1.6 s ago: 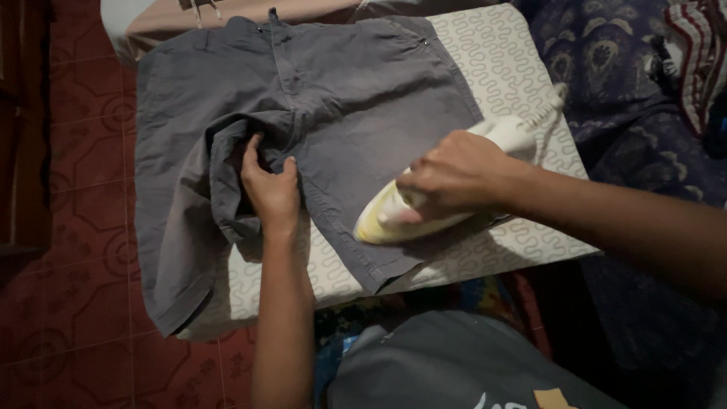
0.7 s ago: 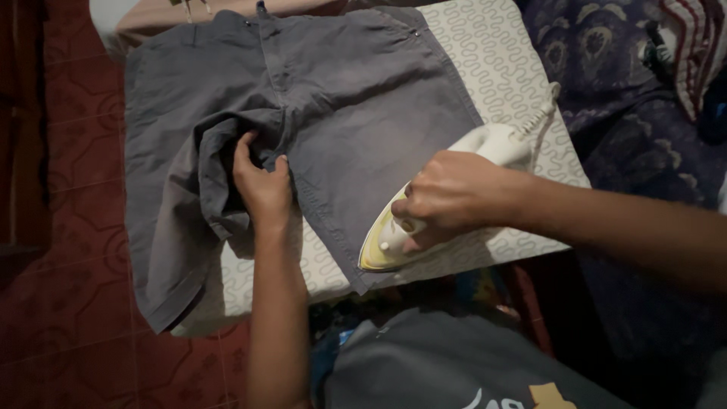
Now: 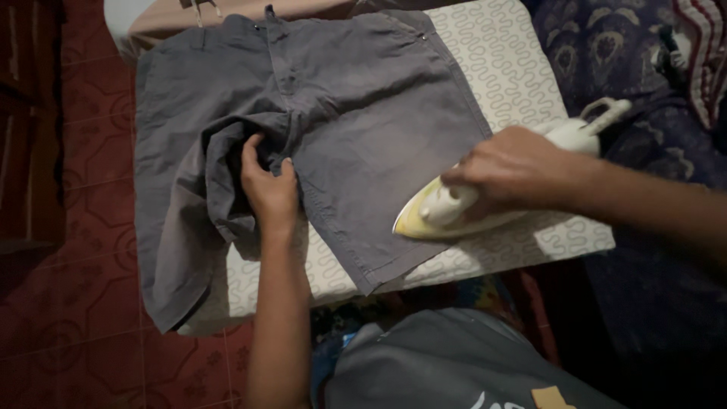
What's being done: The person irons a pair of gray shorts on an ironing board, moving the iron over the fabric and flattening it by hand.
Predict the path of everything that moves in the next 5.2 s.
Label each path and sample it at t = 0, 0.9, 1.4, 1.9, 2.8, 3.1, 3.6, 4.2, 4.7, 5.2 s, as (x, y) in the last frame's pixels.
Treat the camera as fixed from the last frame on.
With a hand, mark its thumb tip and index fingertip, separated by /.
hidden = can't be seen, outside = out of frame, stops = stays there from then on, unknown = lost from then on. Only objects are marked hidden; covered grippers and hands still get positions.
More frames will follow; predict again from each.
white and yellow iron: (491, 187) (486, 107) (466, 102) (419, 112) (387, 144) (365, 138) (354, 139) (369, 158) (436, 210) (436, 187)
left hand: (284, 159)/(259, 134) (431, 193)/(391, 149) (415, 196)/(374, 157) (344, 174)/(290, 152) (343, 223)/(270, 166) (342, 222)/(265, 166) (343, 223)/(256, 177) (315, 215)/(241, 179) (322, 175)/(290, 141) (331, 197)/(308, 169)
right hand: (462, 219)/(445, 187) (447, 112)/(458, 72) (433, 123)/(438, 85) (380, 132)/(386, 97) (351, 171)/(347, 139) (325, 149)/(332, 121) (318, 164)/(314, 134) (335, 190)/(325, 161) (417, 257)/(400, 222) (384, 196)/(408, 166)

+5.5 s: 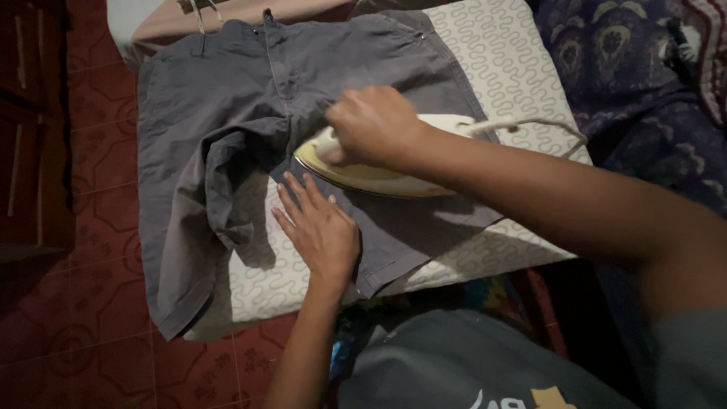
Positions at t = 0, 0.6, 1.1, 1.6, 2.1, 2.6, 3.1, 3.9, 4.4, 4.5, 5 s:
white and yellow iron: (389, 159) (385, 158) (400, 118) (409, 116) (468, 168) (461, 110) (486, 114) (481, 107) (485, 128) (494, 145) (495, 154)
gray shorts: (295, 130) (295, 128) (298, 133) (299, 134) (296, 133) (300, 133) (307, 131) stops
left hand: (333, 200)/(304, 176) (333, 200)/(296, 178) (333, 201)/(297, 178) (333, 201)/(298, 179) (331, 205)/(299, 174) (434, 219)/(398, 165) (436, 221)/(392, 168) (434, 224)/(385, 164) (414, 213)/(355, 163) (393, 202)/(348, 162) (347, 186)/(316, 156)
right hand: (332, 161)/(351, 133) (338, 172)/(347, 143) (359, 136)/(368, 102) (366, 125)/(375, 88) (431, 195)/(423, 171) (419, 128)/(429, 83) (457, 142)/(449, 101) (437, 128)/(449, 89) (446, 166)/(452, 131) (454, 184)/(464, 150) (451, 159)/(461, 153)

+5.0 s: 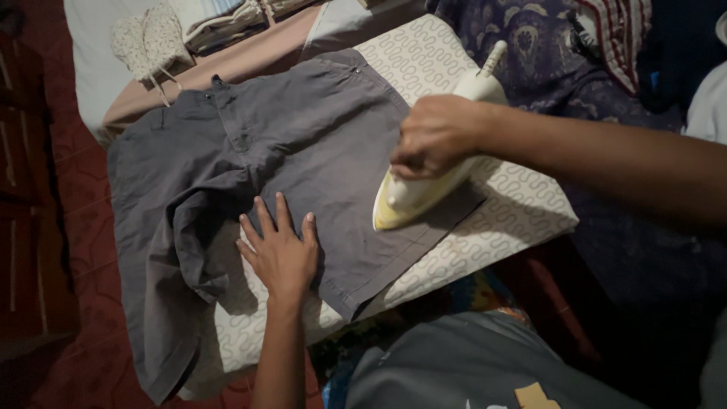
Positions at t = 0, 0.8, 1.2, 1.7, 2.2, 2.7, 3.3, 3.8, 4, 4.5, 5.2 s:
white and yellow iron: (437, 162) (435, 174) (421, 195) (418, 212) (414, 219) (407, 220) (333, 171) (347, 173) (380, 178) (426, 105) outside
left hand: (310, 217)/(276, 194) (308, 218)/(275, 197) (349, 302)/(338, 278) (344, 319)/(355, 302) (345, 321)/(354, 308) (345, 321)/(353, 311) (346, 323)/(355, 312) (346, 322)/(354, 312) (347, 322)/(354, 312) (370, 273)/(370, 235) (409, 189)/(394, 144)
right hand: (397, 175)/(409, 167) (399, 194)/(423, 184) (380, 218)/(408, 208) (380, 236)/(406, 224) (382, 246)/(409, 232) (372, 244)/(403, 231) (287, 159)/(317, 162) (310, 182)/(339, 173) (351, 184)/(380, 180) (401, 73)/(418, 82) outside

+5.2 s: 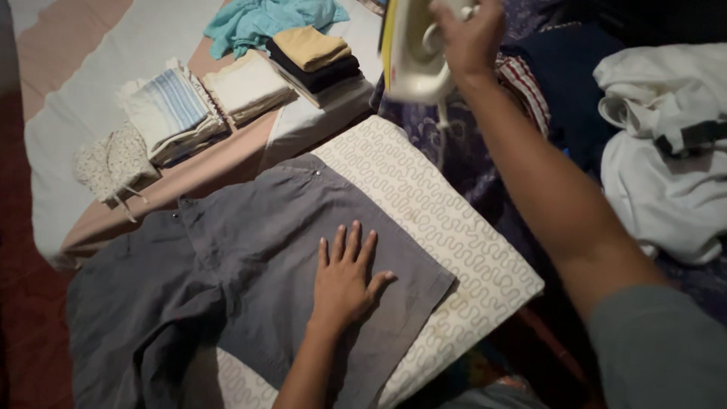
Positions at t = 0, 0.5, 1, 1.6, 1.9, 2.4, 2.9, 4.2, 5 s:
white and yellow iron: (418, 48) (455, 15) (452, 13) (490, 52) stops
gray shorts: (239, 290) (239, 290) (239, 290) (239, 290) (236, 291) (226, 329) (237, 375) (246, 349) (254, 343)
left hand: (392, 275)/(371, 232) (392, 273)/(373, 232) (370, 264)/(361, 239) (221, 325)/(206, 349) (207, 293)/(190, 315) (175, 323)/(179, 329) outside (350, 372)/(316, 330) (325, 300)/(299, 263)
right hand: (432, 7)/outside (463, 11)/outside (445, 35)/(484, 2) (348, 213)/(345, 176) (340, 192)/(326, 179) (326, 193)/(317, 191) (421, 351)/(401, 322) (326, 187)/(333, 154) (321, 183)/(321, 160)

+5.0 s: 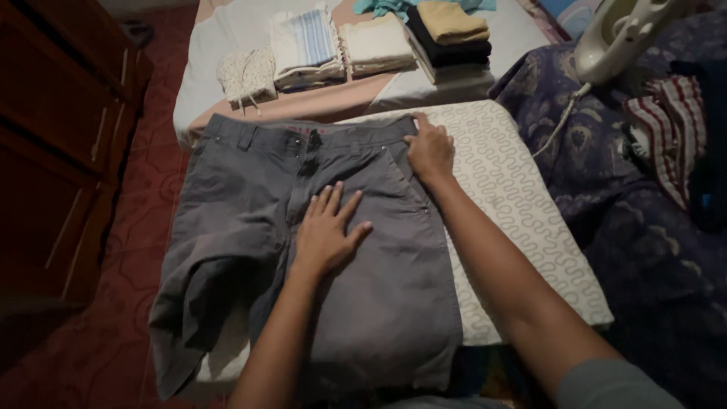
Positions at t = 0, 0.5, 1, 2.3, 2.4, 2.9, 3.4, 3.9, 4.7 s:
white and yellow iron: (622, 34) (622, 34) (622, 34) (622, 34) (622, 34) (629, 29) (573, 65) (427, 316) (372, 221)
left hand: (375, 228)/(364, 190) (364, 209)/(360, 187) (357, 198)/(355, 177) (377, 280)/(338, 237) (409, 281)/(380, 230) (433, 298)/(414, 242) (416, 278)/(398, 239) (348, 246)/(332, 224) (352, 244)/(335, 222)
right hand: (407, 137)/(415, 116) (350, 188)/(348, 169) (367, 186)/(367, 165) (492, 196)/(492, 175) (536, 124)/(549, 105) (623, 25)/outside (567, 39)/(593, 5) (391, 260)/(378, 231) (358, 180)/(365, 165)

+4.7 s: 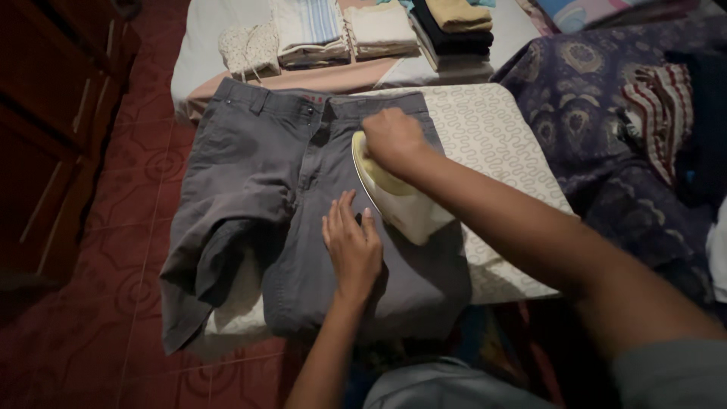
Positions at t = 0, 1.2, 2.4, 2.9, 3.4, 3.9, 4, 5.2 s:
white and yellow iron: (395, 184) (412, 191) (373, 178) (412, 256) (385, 233) (369, 250) (361, 243) (334, 259)
gray shorts: (307, 207) (306, 208) (301, 201) (298, 206) (292, 212) (285, 216) stops
left hand: (368, 212)/(352, 192) (367, 214)/(353, 194) (315, 164)/(308, 145) (301, 168)/(306, 150) (271, 266)/(248, 263) (255, 247)/(244, 268) (254, 247)/(244, 261) (257, 312)/(252, 308)
right hand: (373, 154)/(380, 140) (386, 167)/(389, 148) (349, 159)/(349, 135) (387, 244)/(369, 208) (368, 227)/(343, 200) (347, 245)/(321, 215) (340, 236)/(313, 206) (311, 259)/(309, 221)

